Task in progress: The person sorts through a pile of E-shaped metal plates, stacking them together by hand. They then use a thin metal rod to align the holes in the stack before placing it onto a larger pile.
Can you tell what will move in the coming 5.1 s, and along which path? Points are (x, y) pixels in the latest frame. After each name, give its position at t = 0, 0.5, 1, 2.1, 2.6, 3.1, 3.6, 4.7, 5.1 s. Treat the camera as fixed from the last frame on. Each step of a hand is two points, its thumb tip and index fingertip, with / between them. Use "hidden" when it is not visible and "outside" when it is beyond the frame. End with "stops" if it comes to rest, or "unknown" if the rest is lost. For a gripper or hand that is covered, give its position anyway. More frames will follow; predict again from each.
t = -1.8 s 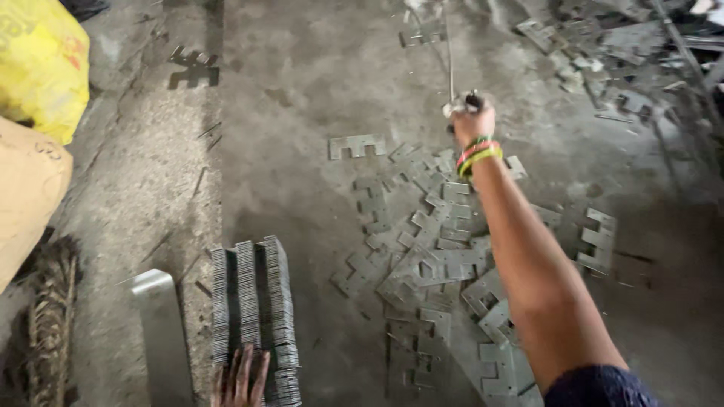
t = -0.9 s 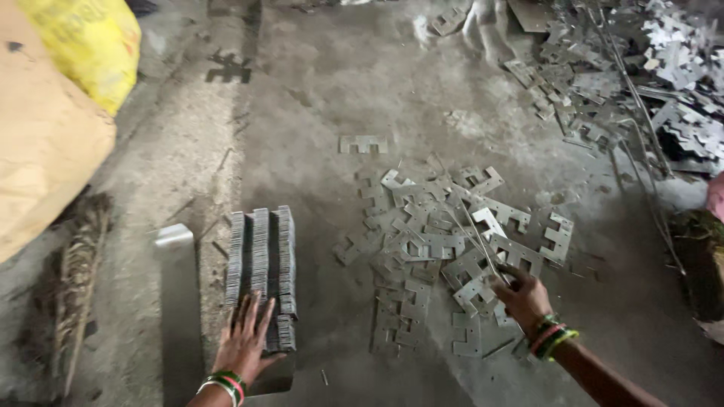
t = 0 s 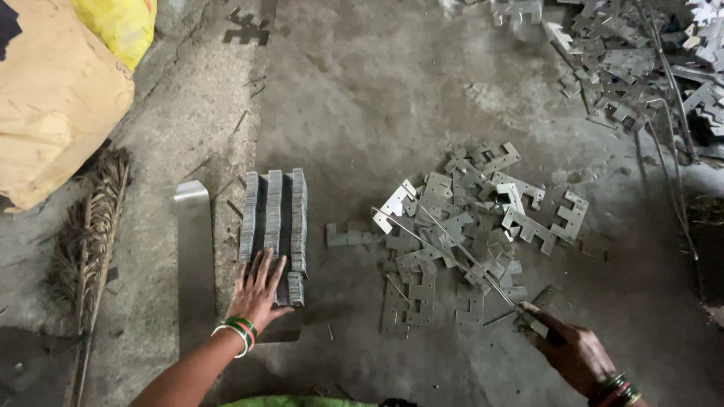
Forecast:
thin bent metal rod tongs: (469, 260) (505, 301) (481, 233) (566, 229) (673, 240) (654, 361) (617, 325) (613, 280) (650, 292)
small stack of E-shaped metal plates: hidden hidden hidden hidden hidden hidden hidden (388, 272) (381, 285)
left hand: (292, 311)/(285, 254) (293, 311)/(283, 253) (292, 311)/(284, 252) (300, 300)/(292, 243) (314, 304)/(301, 246) (336, 282)/(306, 239) (351, 299)/(340, 257) (370, 292)/(372, 256) (367, 296)/(370, 271)
right hand: (526, 335)/(524, 309) (562, 343)/(555, 322) (545, 294)/(546, 275) (594, 287)/(595, 258) (646, 304)/(663, 285) outside outside outside/(653, 380) (650, 406)/(670, 381)

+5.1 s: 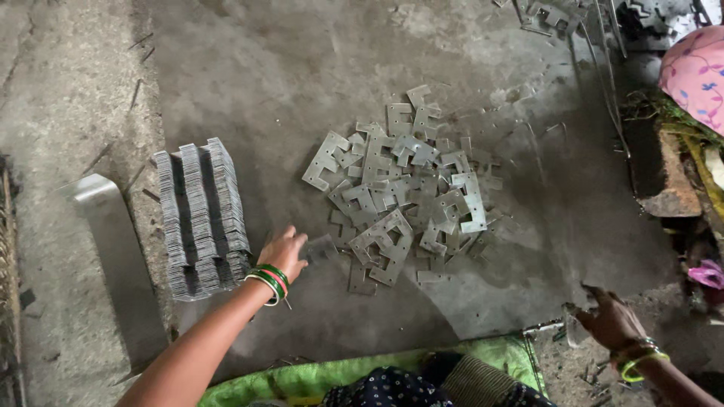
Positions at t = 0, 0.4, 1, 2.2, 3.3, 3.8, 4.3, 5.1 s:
small stack of E-shaped metal plates: (319, 249) (317, 275) (334, 278) (379, 286) (398, 289) (403, 287) (406, 276) (399, 274)
left hand: (306, 263)/(305, 237) (316, 308)/(302, 311) (313, 297)/(316, 269) (390, 275)/(381, 268) (399, 283)/(408, 270) (396, 268)/(398, 253) (388, 264)/(391, 256) (370, 246)/(403, 251)
right hand: (572, 305)/(588, 279) (508, 243)/(508, 221) (449, 244)/(442, 239) (455, 223)/(437, 213) (472, 219)/(474, 196) (481, 211)/(505, 194) (474, 224)/(474, 214) (454, 241)/(455, 215)

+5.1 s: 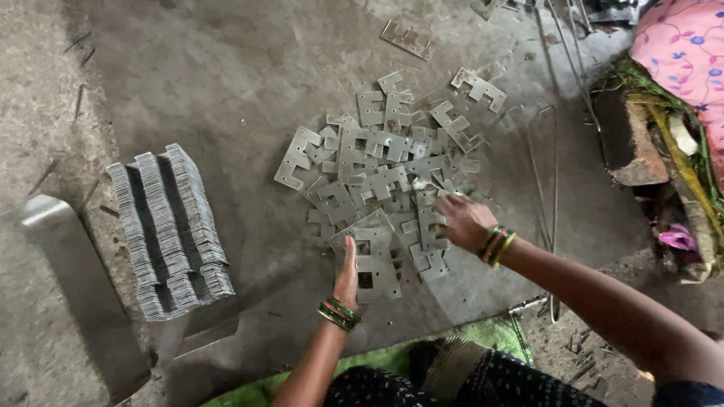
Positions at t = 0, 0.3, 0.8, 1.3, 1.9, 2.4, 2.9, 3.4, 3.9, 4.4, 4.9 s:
small stack of E-shaped metal plates: (377, 265) (376, 265) (370, 265) (373, 283) (375, 279) (369, 271) (357, 274) (362, 277) (370, 275) (374, 277) (367, 278)
left hand: (345, 239)/(380, 241) (346, 246)/(380, 246) (345, 244)/(372, 248) (346, 252)/(354, 242) (342, 252)/(347, 245) (368, 257)/(368, 244) (345, 253)/(365, 257) (345, 253)/(369, 257) (341, 249)/(373, 248) (347, 249)/(377, 250) (341, 254)/(352, 252)
right hand: (430, 227)/(430, 202) (433, 226)/(449, 209) (418, 233)/(423, 224) (408, 247)/(381, 219) (396, 250)/(378, 240) (516, 211)/(514, 201) (437, 180)/(422, 163) (451, 201)/(437, 190) (435, 233)/(421, 226) (431, 231)/(443, 216) (417, 246)/(438, 203)

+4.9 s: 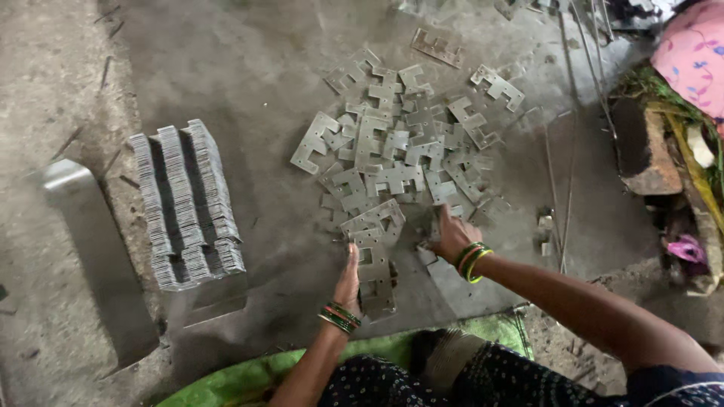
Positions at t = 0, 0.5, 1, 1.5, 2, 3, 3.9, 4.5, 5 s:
small stack of E-shaped metal plates: (374, 274) (357, 275) (340, 273) (346, 276) (344, 279) (330, 273) (331, 272) (335, 271) (340, 271)
left hand: (351, 248)/(361, 248) (320, 249)/(352, 245) (310, 254)/(340, 250) (337, 261)/(331, 254) (323, 257)/(347, 256) (290, 254)/(305, 248) (320, 258)/(322, 257) (318, 253)/(331, 253) (331, 255)/(342, 252)
right hand: (426, 246)/(449, 204) (399, 235)/(389, 215) (390, 231)/(381, 208) (410, 189)/(400, 177) (363, 221)/(339, 209) (372, 220)/(360, 206) (388, 204)/(398, 184) (395, 217)/(386, 212) (379, 237)/(356, 212)

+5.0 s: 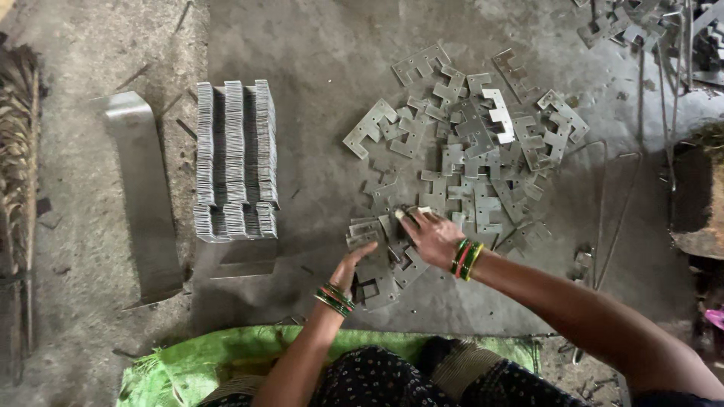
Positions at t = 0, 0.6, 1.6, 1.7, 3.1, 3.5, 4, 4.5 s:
small stack of E-shaped metal plates: (374, 263) (375, 256) (367, 252) (365, 246) (340, 249) (348, 252) (343, 254) (337, 256)
left hand: (370, 246)/(378, 245) (351, 234)/(368, 231) (355, 241)/(364, 241) (349, 236)/(359, 231) (318, 232)/(341, 229) (337, 234)/(347, 233) (329, 235)/(342, 231) (321, 236)/(338, 232)
right hand: (420, 240)/(404, 210) (445, 237)/(431, 213) (415, 208)/(413, 189) (418, 202)/(416, 192) (398, 234)/(383, 221) (427, 210)/(416, 180) (404, 201)/(387, 192) (399, 232)/(383, 215)

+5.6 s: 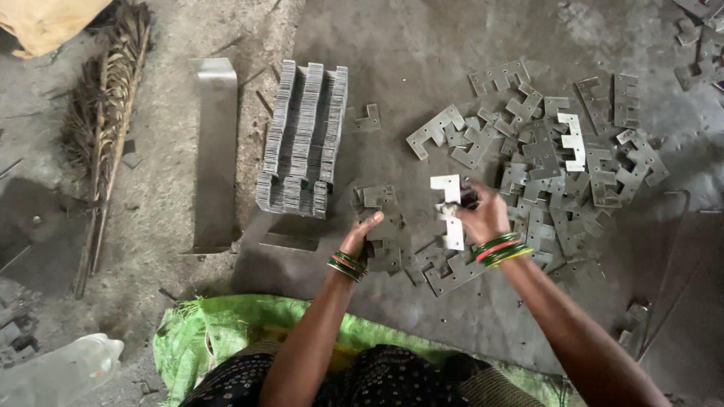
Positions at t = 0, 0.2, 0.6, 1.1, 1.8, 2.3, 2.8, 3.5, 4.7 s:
small stack of E-shaped metal plates: (384, 230) (388, 229) (430, 225) (400, 217) (400, 218) (331, 228) (272, 243) (254, 238) (262, 242)
left hand: (378, 215)/(383, 210) (386, 219)/(381, 217) (406, 242)/(405, 226) (394, 205)/(381, 189) (379, 235)/(384, 195) (310, 244)/(312, 207) (250, 261)/(251, 219) (204, 252)/(194, 193) (196, 237)/(206, 208)
right hand: (448, 213)/(456, 183) (416, 225)/(421, 193) (418, 240)/(443, 194) (418, 236)/(435, 200) (422, 237)/(432, 203) (360, 243)/(365, 217) (302, 265)/(307, 227) (294, 258)/(296, 223) (300, 257)/(310, 227)

